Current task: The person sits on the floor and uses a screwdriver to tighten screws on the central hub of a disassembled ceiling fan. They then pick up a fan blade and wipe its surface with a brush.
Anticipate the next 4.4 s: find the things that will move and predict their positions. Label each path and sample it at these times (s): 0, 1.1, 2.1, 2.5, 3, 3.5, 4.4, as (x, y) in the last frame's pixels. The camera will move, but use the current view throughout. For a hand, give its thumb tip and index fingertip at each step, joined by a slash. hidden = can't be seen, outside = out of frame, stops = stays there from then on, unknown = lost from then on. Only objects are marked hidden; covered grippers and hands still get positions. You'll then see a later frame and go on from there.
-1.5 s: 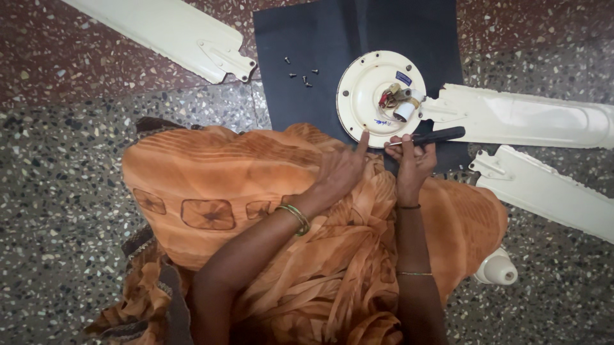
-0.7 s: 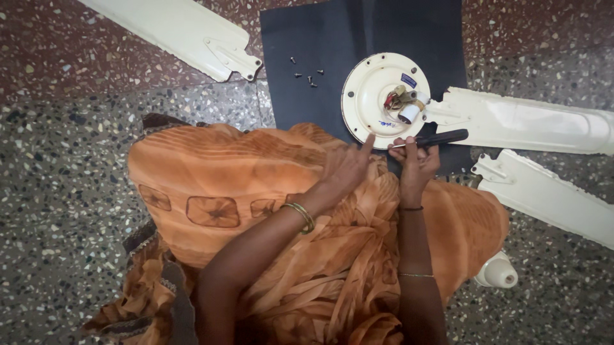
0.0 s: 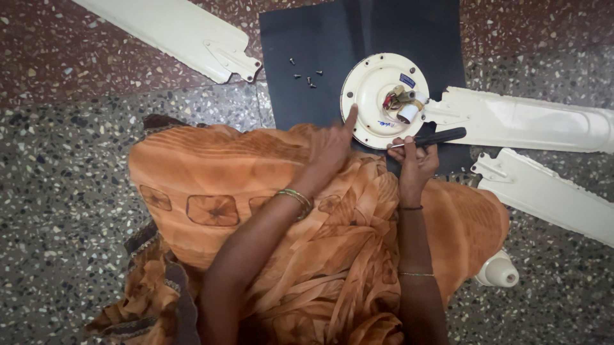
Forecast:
black-handled screwdriver: (429, 139) (423, 138) (446, 143) (448, 147) (469, 150) (475, 131) (437, 141)
left hand: (341, 139)/(352, 103) (356, 155)/(364, 125) (355, 146)/(362, 108) (372, 156)/(389, 123) (381, 177)/(390, 164) (358, 178)/(350, 175) (348, 137)/(348, 137)
right hand: (410, 137)/(412, 135) (412, 139)/(419, 133) (424, 139)/(433, 137) (443, 140)/(434, 137) (466, 142)/(453, 137) (465, 125)/(488, 119) (428, 134)/(433, 134)

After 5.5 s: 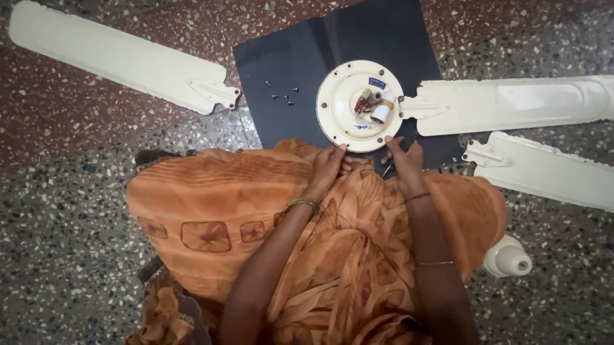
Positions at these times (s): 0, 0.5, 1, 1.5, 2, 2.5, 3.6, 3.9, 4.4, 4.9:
black-handled screwdriver: (400, 151) (406, 143) (411, 141) (408, 142) (406, 149) (387, 150) (373, 148) (392, 149) stops
left hand: (343, 146)/(347, 155) (344, 146)/(347, 157) (343, 146)/(347, 156) (344, 146)/(348, 155) (344, 146)/(348, 155) (345, 145)/(349, 153) (331, 134)/(332, 139) (359, 175)/(359, 149) (338, 173)/(342, 142) (335, 170)/(340, 140)
right hand: (387, 137)/(393, 143) (387, 137)/(395, 143) (393, 129)/(400, 140) (390, 131)/(396, 142) (389, 136)/(395, 148) (368, 140)/(384, 153) (355, 142)/(368, 148) (374, 140)/(382, 154) stops

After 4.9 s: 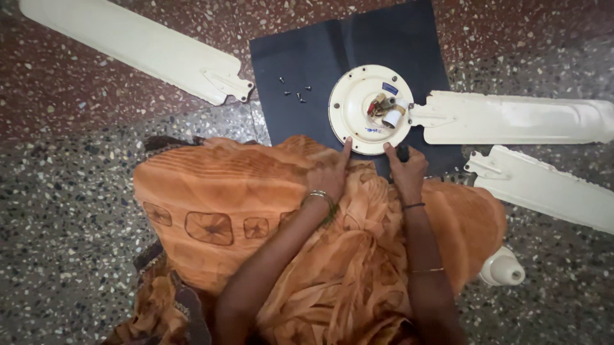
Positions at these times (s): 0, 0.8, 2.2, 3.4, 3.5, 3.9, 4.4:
left hand: (342, 172)/(350, 144) (339, 173)/(353, 144) (341, 153)/(340, 114) (350, 113)/(353, 82) (355, 108)/(361, 77) (336, 126)/(348, 92) (354, 101)/(365, 75)

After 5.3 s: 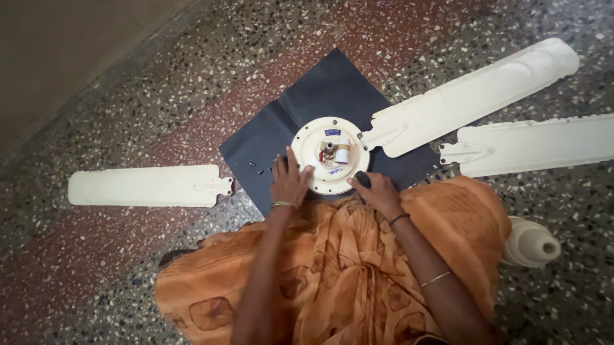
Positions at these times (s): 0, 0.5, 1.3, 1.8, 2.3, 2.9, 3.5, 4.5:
black-handled screwdriver: (363, 180) (362, 179) (375, 171) (359, 178) (334, 201) (357, 187) (339, 204) (343, 196)
left hand: (311, 168)/(287, 148) (320, 193)/(302, 184) (323, 196)/(317, 197) (315, 183)/(317, 192) (315, 184)/(324, 188) (317, 184)/(326, 190) stops
right hand: (349, 180)/(360, 183) (349, 179)/(360, 181) (363, 171)/(362, 161) (340, 180)/(353, 176) (327, 203)/(316, 185) (345, 185)/(343, 175) (330, 202)/(325, 188) (331, 193)/(327, 185)

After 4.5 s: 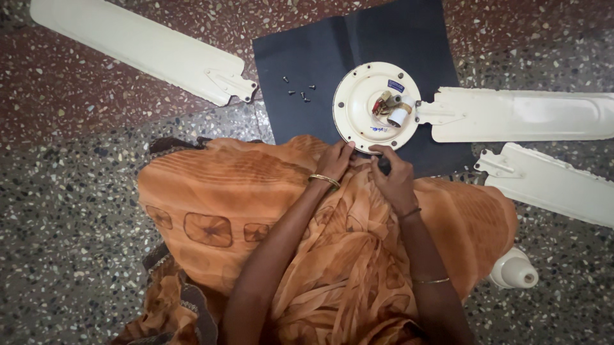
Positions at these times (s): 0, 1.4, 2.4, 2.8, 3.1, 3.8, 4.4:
black-handled screwdriver: (384, 166) (371, 169) (374, 170) (375, 168) (376, 167) (371, 171) (456, 151)
right hand: (373, 158)/(372, 147) (366, 166)/(363, 145) (364, 163)/(361, 154) (367, 163)/(364, 141) (366, 164)/(367, 143) (360, 165)/(360, 144) (448, 132)/(439, 135)

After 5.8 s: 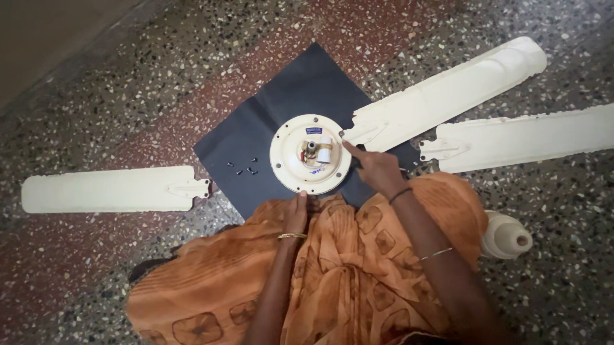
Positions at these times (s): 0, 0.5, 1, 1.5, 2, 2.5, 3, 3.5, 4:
black-handled screwdriver: hidden hidden hidden (389, 140) (373, 128) (365, 129) (363, 129) stops
right hand: (358, 169)/(345, 141) (357, 169)/(355, 136) (351, 175)/(344, 142) (373, 131)/(381, 122) (369, 129)/(387, 113) (361, 133)/(376, 116) (357, 131)/(372, 112) (356, 126)/(371, 107) (355, 126)/(367, 106)

